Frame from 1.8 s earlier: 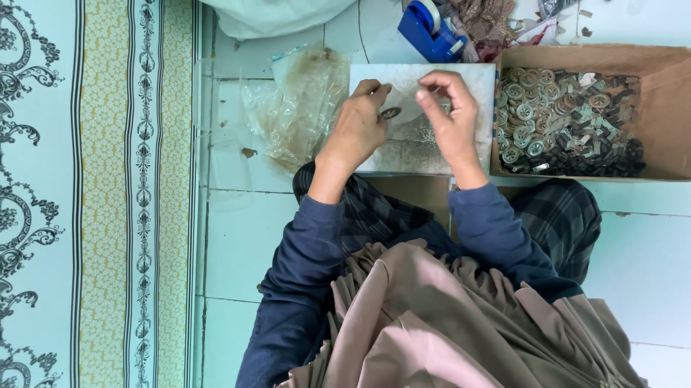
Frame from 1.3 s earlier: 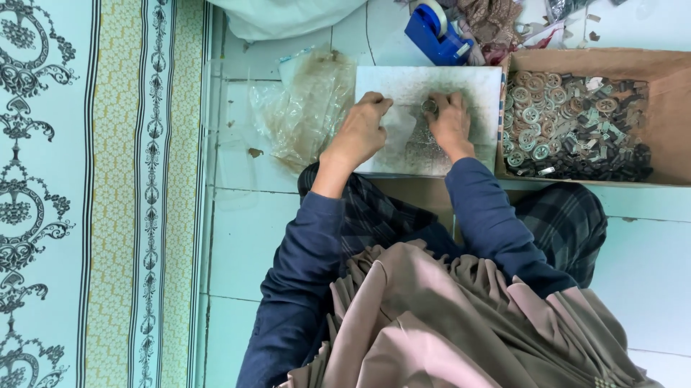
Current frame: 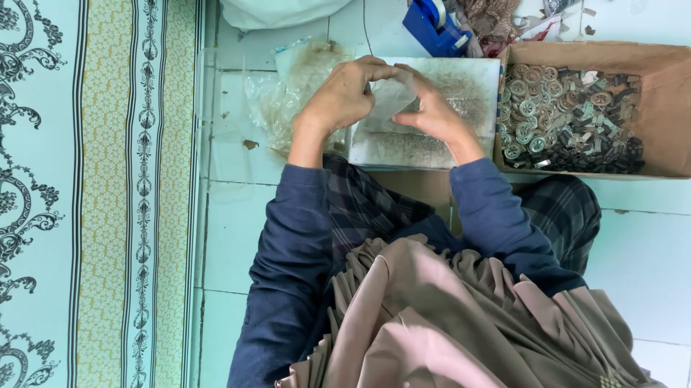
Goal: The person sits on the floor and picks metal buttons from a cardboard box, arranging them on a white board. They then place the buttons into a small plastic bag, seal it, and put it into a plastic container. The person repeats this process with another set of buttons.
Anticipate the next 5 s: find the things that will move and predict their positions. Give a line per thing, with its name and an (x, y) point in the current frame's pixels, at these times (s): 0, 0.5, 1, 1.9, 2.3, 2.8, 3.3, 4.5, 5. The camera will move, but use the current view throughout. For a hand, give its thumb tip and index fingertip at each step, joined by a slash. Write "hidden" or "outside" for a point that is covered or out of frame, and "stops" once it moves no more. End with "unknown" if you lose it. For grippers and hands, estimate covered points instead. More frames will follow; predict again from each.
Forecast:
small clear plastic bag: (391, 95) (383, 90) (399, 120) (404, 146) (408, 152) (406, 155) (409, 156) (408, 153) (414, 150)
left hand: (358, 97)/(398, 72) (338, 66)/(336, 41) (355, 117)/(371, 123) (399, 160)/(397, 158) (407, 169)/(406, 167) (402, 171)/(404, 171) (405, 179)/(413, 179) (399, 180)/(398, 180) (399, 174)/(398, 175)
right hand: (391, 120)/(386, 70) (399, 75)/(401, 74) (420, 133)/(412, 128) (409, 101)/(414, 77) (409, 115)/(406, 82) (406, 106)/(406, 90) (413, 102)/(404, 76) (405, 119)/(411, 96) (411, 122)/(428, 89)

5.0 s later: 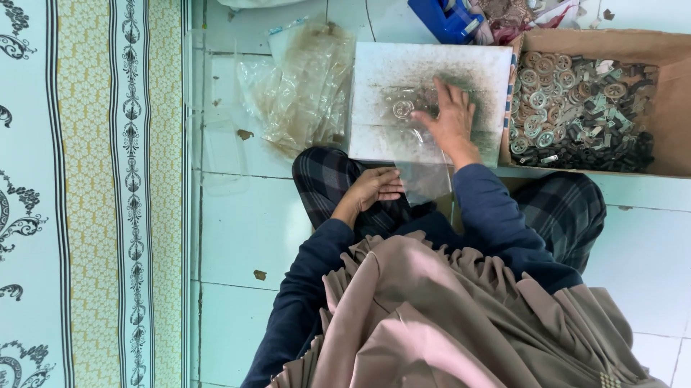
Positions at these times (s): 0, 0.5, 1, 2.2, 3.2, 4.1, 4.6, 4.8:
small clear plastic bag: (416, 145) (400, 117) (416, 135) (417, 125) (419, 146) (420, 133) (415, 119) (414, 119)
left hand: (400, 171)/(398, 170) (381, 126)/(369, 106) (400, 118)/(395, 131) (412, 115)/(398, 99) (432, 142)/(438, 113) (406, 164)/(413, 153) (400, 140)/(400, 142) (397, 143)/(389, 126)
right hand: (414, 116)/(433, 80) (418, 110)/(420, 101) (428, 118)/(437, 92) (434, 110)/(455, 75) (437, 172)/(435, 153) (440, 171)/(439, 155) (433, 120)/(433, 116) (436, 123)/(441, 103)

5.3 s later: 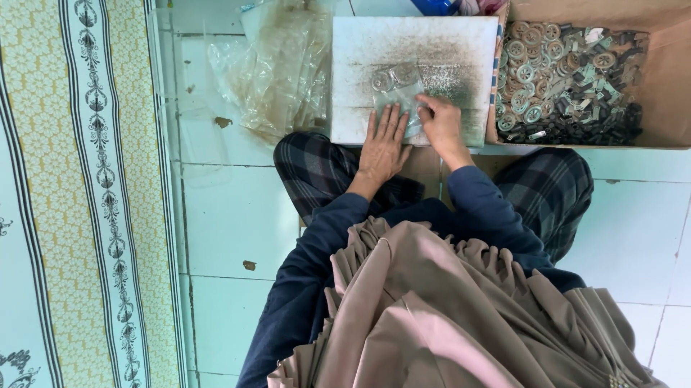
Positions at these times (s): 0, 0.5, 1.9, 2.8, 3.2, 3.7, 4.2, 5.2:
left hand: (411, 144)/(407, 111) (406, 139)/(409, 114) (394, 116)/(403, 103) (390, 117)/(397, 109) (390, 119)/(393, 114) (386, 115)/(385, 110) (385, 111)/(385, 106) (383, 105)/(375, 106)
right hand: (417, 108)/(414, 95) (410, 143)/(409, 110) (420, 100)/(421, 81) (414, 117)/(420, 96) (416, 114)/(416, 106) (423, 104)/(422, 102) (424, 105)/(421, 101) (417, 97)/(426, 96)

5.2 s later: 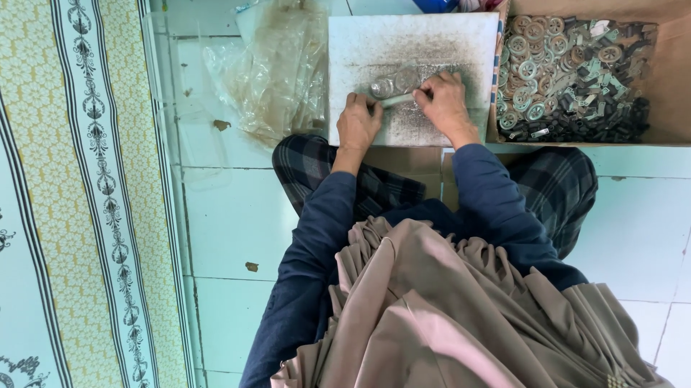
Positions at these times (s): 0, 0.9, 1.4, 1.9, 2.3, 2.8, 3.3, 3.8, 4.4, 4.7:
small clear plastic bag: (394, 89) (394, 87) (393, 86) (393, 81) (392, 81) (391, 76) stops
round metal button: (382, 87) (383, 85) (381, 84) (380, 79) (380, 80) (379, 75) (376, 77) (377, 77) (380, 71) (383, 74)
round metal button: (405, 82) (406, 78) (403, 78) (404, 72) (403, 73) (402, 67) (399, 69) (401, 68) (402, 63) hidden
piece of clear tape: hidden hidden hidden hidden hidden outside outside outside (409, 76) (406, 80)
left hand: (378, 103)/(371, 105) (397, 119)/(408, 93) (390, 122)/(403, 93) (387, 121)/(404, 89) (387, 123)/(403, 91) (383, 119)/(402, 85) (385, 118)/(400, 87) (384, 116)/(401, 84) (396, 109)/(401, 81) (396, 109)/(396, 85)
right hand: (413, 94)/(422, 93) (414, 91)/(421, 92) (460, 5)/(458, 3) outside outside outside outside outside (406, 69)/(408, 70) (405, 72)/(407, 74)

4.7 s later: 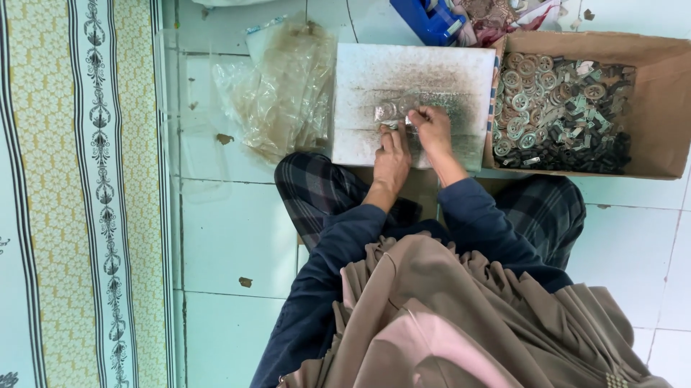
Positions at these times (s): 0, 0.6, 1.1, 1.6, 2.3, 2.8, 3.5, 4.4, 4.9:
small clear plastic bag: (395, 114) (398, 114) (397, 115) (376, 118) (272, 186) (251, 223) stops
clear plastic container: (202, 167) (202, 167) (202, 167) (202, 167) (209, 185) (236, 218) (241, 217) (248, 211) (248, 211)
left hand: (398, 146)/(398, 123) (396, 144)/(396, 125) (390, 153)/(394, 130) (345, 139)/(341, 123) (233, 214)/(228, 202) (255, 247)/(254, 240) (261, 250)/(258, 242) (369, 150)/(377, 141) (402, 146)/(415, 139)
right hand: (407, 112)/(409, 113) (405, 117)/(411, 117) (412, 108)/(423, 102) (391, 113)/(394, 111) (265, 182)/(267, 175) (244, 223)/(236, 209) (257, 238)/(259, 240) (398, 147)/(384, 136) (490, 33)/(491, 24)

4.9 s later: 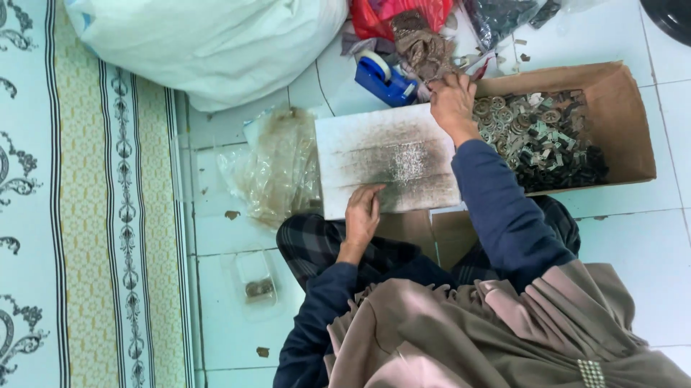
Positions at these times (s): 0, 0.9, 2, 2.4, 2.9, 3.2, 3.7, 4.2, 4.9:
brown patterned cloth: (424, 52) (447, 103) (418, 243) (427, 246) (418, 226) (417, 228) (423, 206) (443, 113) (451, 88)
left hand: (374, 195)/(384, 188) (393, 192)/(397, 179) (390, 201)/(394, 187) (422, 199)/(409, 175) (396, 182)/(407, 174) (415, 193)/(431, 195) (415, 193)/(427, 193) (433, 215)/(432, 200) (429, 224)/(429, 214)
right hand: (432, 94)/(432, 87) (448, 171)/(442, 152) (437, 218)/(402, 214) (455, 196)/(414, 191) (462, 200)/(417, 202) (406, 203)/(400, 181) (426, 203)/(424, 182) (452, 116)/(452, 98) (501, 91)/(500, 85)

